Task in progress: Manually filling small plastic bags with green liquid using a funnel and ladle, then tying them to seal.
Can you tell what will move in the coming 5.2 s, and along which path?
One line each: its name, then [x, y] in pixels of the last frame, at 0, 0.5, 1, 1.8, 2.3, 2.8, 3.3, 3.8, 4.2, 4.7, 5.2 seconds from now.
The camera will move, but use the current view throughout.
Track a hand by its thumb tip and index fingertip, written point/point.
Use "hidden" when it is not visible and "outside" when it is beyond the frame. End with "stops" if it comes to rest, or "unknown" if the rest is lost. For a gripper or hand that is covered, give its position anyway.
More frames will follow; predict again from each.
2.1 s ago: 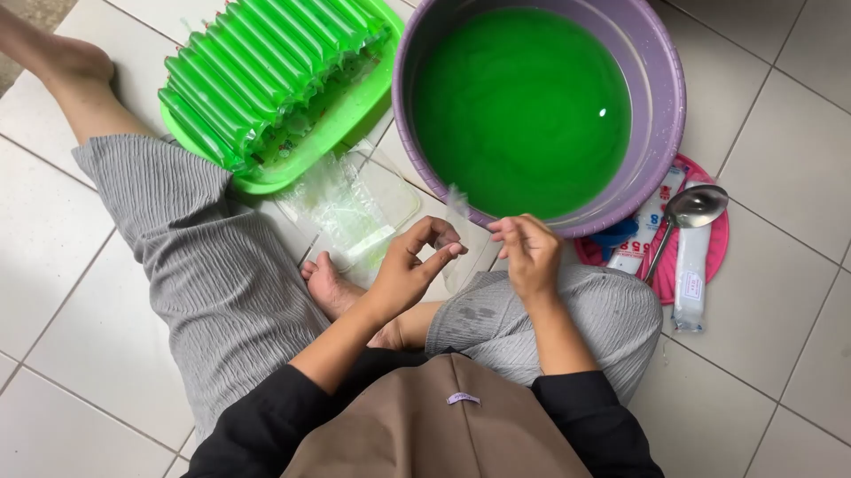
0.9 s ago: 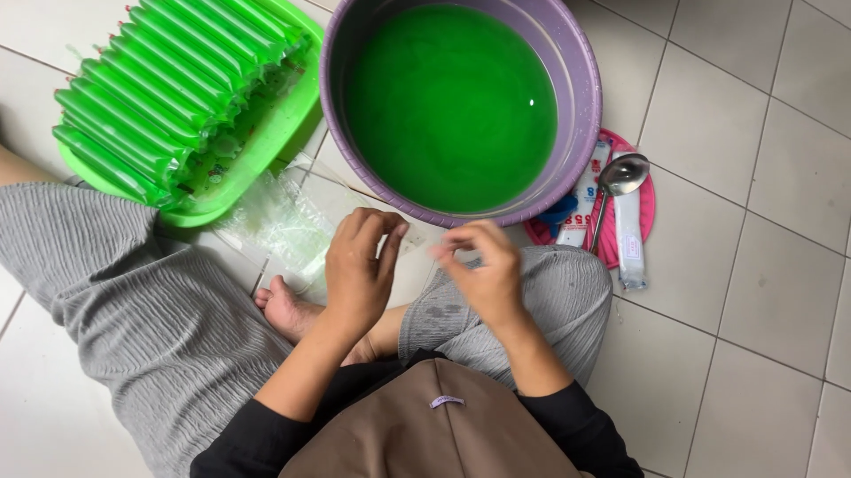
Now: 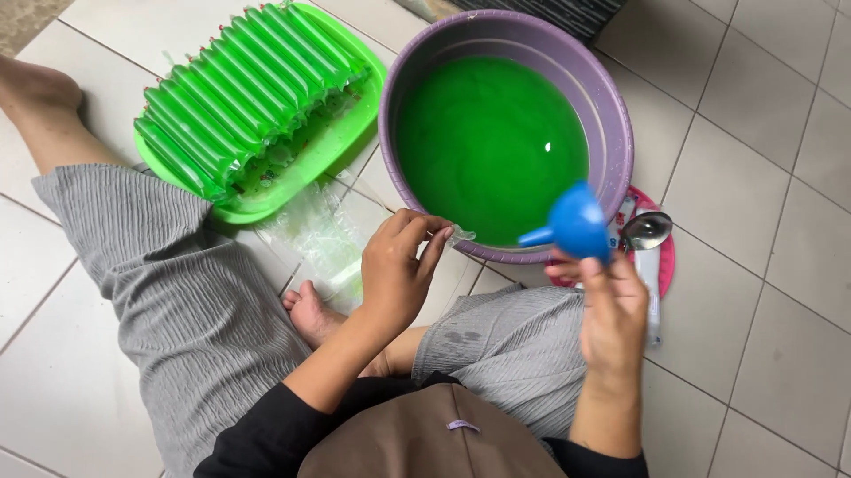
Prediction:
narrow clear plastic bag: [452, 239] [454, 255] [450, 259] [437, 270] [402, 266] [405, 266] [411, 278] [434, 228] [432, 197] [417, 219] [404, 239]
blue plastic funnel: [572, 226] [509, 226] [505, 232] [474, 229] [430, 207] [419, 205] [417, 195] [436, 134] [443, 119] [439, 162] [418, 168]
metal ladle with wooden handle: [626, 250] [626, 250] [626, 250] [626, 250] [626, 250] [626, 250] [626, 250] [626, 250] [627, 264] [681, 228] [474, 254]
purple plastic basin: [505, 135] [505, 135] [505, 135] [505, 135] [505, 135] [500, 145] [479, 169] [472, 173] stops
left hand: [448, 229]/[444, 231] [455, 240]/[450, 240] [453, 238]/[452, 242] [445, 241]/[450, 237] [421, 240]/[420, 219] [416, 245]/[416, 234] [420, 237]/[414, 221] [438, 179]/[421, 160] [447, 163]/[423, 146] [431, 185]/[426, 165] [411, 195]/[407, 187]
right hand: [591, 261]/[583, 243] [511, 265]/[512, 255] [503, 270]/[505, 262] [478, 265]/[486, 262] [452, 224]/[459, 202] [434, 243]/[426, 245] [395, 267]/[395, 260] [531, 273]/[542, 256] [625, 317]/[612, 322] [684, 305]/[702, 298] [513, 274]/[518, 258]

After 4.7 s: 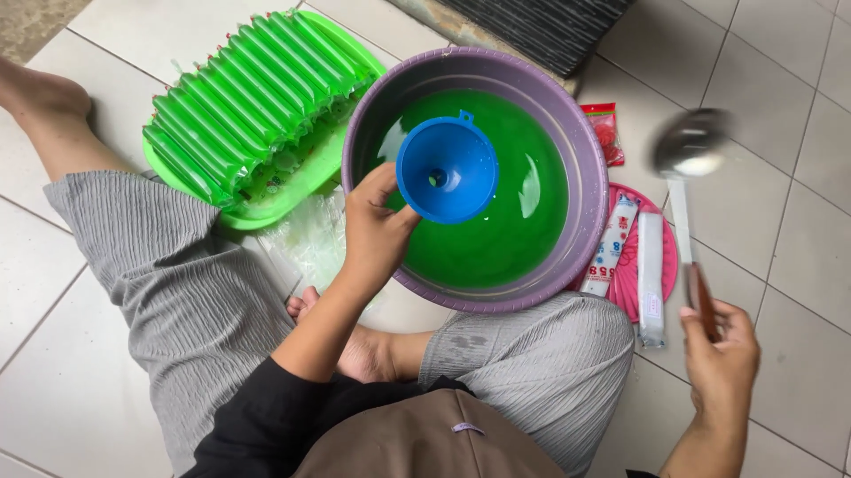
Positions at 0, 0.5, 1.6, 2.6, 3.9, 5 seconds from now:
narrow clear plastic bag: [426, 225] [412, 245] [414, 245] [406, 248] [446, 230] hidden
blue plastic funnel: [447, 169] [425, 175] [428, 180] [423, 182] [469, 166] [467, 114]
metal ladle with wooden handle: [685, 232] [480, 259] [480, 264] [516, 267] [647, 192] [634, 218]
left hand: [439, 192]/[434, 172] [419, 201]/[415, 193] [419, 206]/[413, 192] [413, 211]/[407, 196] [458, 197]/[451, 181] [459, 153]/[456, 135]
right hand: [689, 310]/[707, 302] [518, 279]/[523, 263] [513, 302]/[508, 291] [586, 287]/[574, 280] outside/[833, 209] [737, 411]/[689, 378]

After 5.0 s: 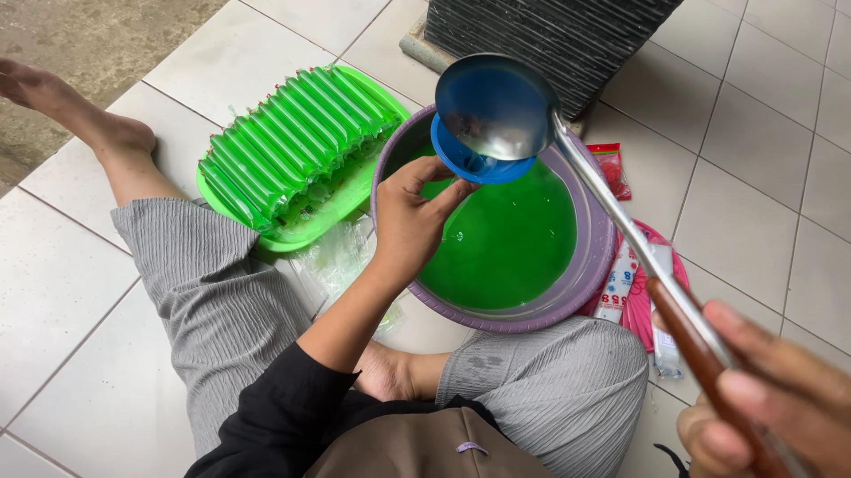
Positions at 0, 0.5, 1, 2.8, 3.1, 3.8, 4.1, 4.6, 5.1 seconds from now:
blue plastic funnel: [483, 149] [476, 127] [478, 139] [486, 159] [489, 157] [488, 152] [473, 159] [448, 165] [453, 172]
metal ladle with wooden handle: [632, 239] [648, 231] [485, 287] hidden hidden hidden [611, 213] [531, 268] [593, 259]
left hand: [476, 181]/[473, 166] [467, 173]/[466, 158] [464, 184]/[464, 171] [478, 194]/[478, 177] [481, 192]/[479, 173] [475, 196]/[473, 178] [468, 202]/[462, 192] [454, 206]/[446, 195] [460, 212]/[452, 204]
right hand: [733, 411]/[687, 380] [680, 357]/[700, 325] [515, 332]/[513, 318] unknown

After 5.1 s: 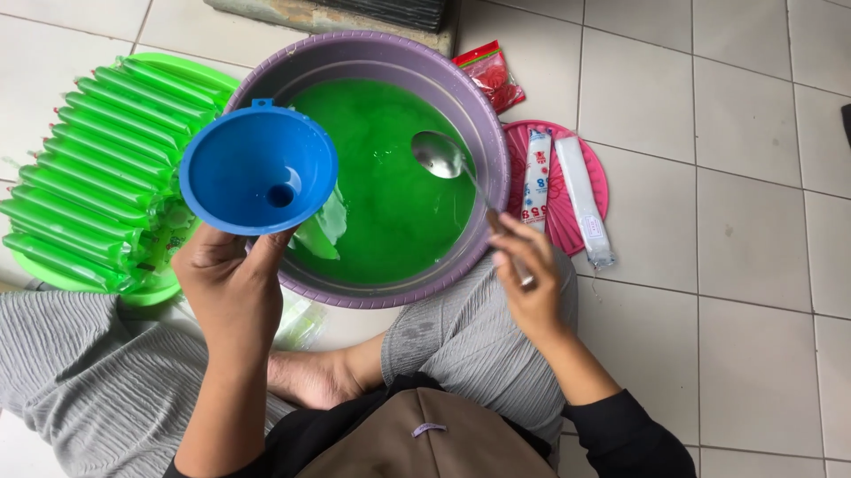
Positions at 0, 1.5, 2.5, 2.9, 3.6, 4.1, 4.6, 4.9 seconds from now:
narrow clear plastic bag: [314, 239] [324, 250] [303, 271] [294, 281] [328, 279] [336, 273] [326, 276] [324, 275]
blue plastic funnel: [258, 170] [289, 179] [273, 197] [277, 206] [313, 202] stops
metal ladle with wooden handle: [480, 197] [473, 206] [357, 272] [399, 245] [473, 199] [475, 195] [476, 189] [470, 194]
left hand: [290, 212]/[277, 207] [310, 223]/[297, 218] [288, 243]/[276, 234] [292, 249]/[282, 241] [324, 246]/[314, 235] stops
right hand: [498, 254]/[490, 240] [509, 199]/[524, 191] [366, 268]/[364, 263] [379, 274]/[386, 262] [533, 212]/[538, 203] [544, 193]/[551, 193] [543, 189]/[557, 190] [526, 200]/[566, 180]

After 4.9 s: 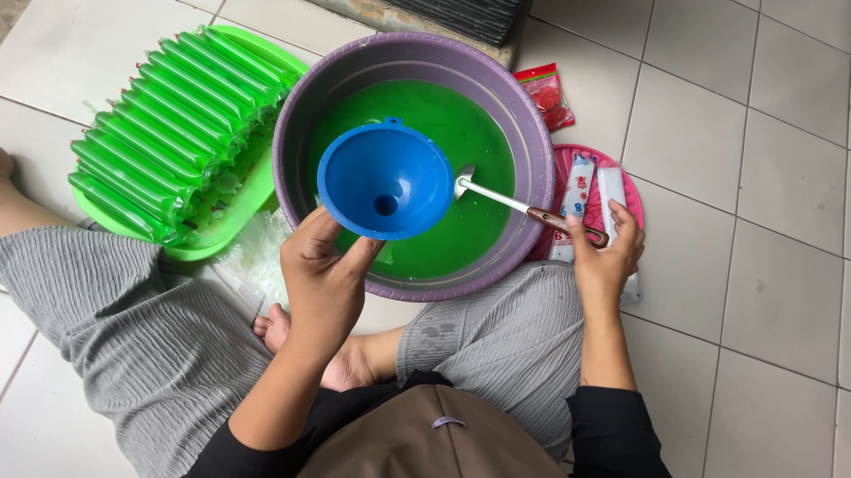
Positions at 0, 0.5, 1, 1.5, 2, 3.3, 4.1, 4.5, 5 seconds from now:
narrow clear plastic bag: [384, 254] [382, 259] [401, 242] [420, 224] [420, 217] [411, 230] [406, 234] [411, 240] [421, 219]
blue plastic funnel: [386, 181] [388, 185] [428, 193] [480, 134] [616, 247] hidden hidden [599, 260] [599, 260]
metal ladle with wooden handle: [516, 204] [513, 204] [510, 199] [510, 199] [510, 199] [509, 224] [503, 222] stops
left hand: [391, 223]/[382, 211] [394, 225]/[386, 213] [415, 234]/[412, 220] [419, 217]/[417, 216] [418, 211]/[412, 208] [405, 220]/[401, 207] [401, 223]/[396, 212] [405, 224]/[400, 214] [418, 215]/[415, 205]
right hand: [571, 219]/[614, 206] [544, 232]/[578, 196] [511, 234]/[523, 126] [503, 187]/[530, 98] [617, 229]/[646, 230] [553, 252]/[555, 235] [548, 249]/[565, 222] [576, 195]/[572, 191] [595, 163]/[598, 154]

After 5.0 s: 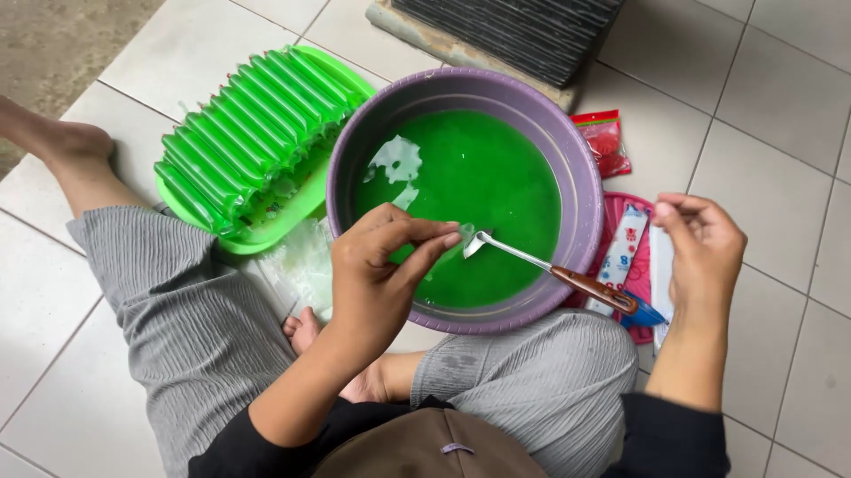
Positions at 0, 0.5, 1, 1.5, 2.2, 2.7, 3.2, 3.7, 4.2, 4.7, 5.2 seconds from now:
narrow clear plastic bag: [459, 242] [441, 253] [459, 234] [442, 246] [439, 314] [430, 295] [432, 299] [444, 317] [428, 323] [425, 325] [413, 350]
left hand: [456, 237]/[455, 227] [450, 207]/[453, 209] [456, 227]/[454, 219] [443, 246]/[448, 224] [430, 210]/[436, 229] [415, 219]/[421, 235] [411, 214]/[417, 226] [421, 220]/[430, 232] [424, 241]/[434, 252] [436, 239]/[445, 254] [443, 262]/[451, 284]
right hand: [648, 209]/[652, 201] [425, 299]/[450, 270] [466, 233]/[475, 224] [441, 232]/[451, 225] [452, 306]/[414, 305] [413, 343]/[441, 312] [438, 334]/[435, 326] [464, 337]/[436, 345] [605, 265]/[604, 259] [593, 260]/[592, 254] [576, 248]/[581, 230]

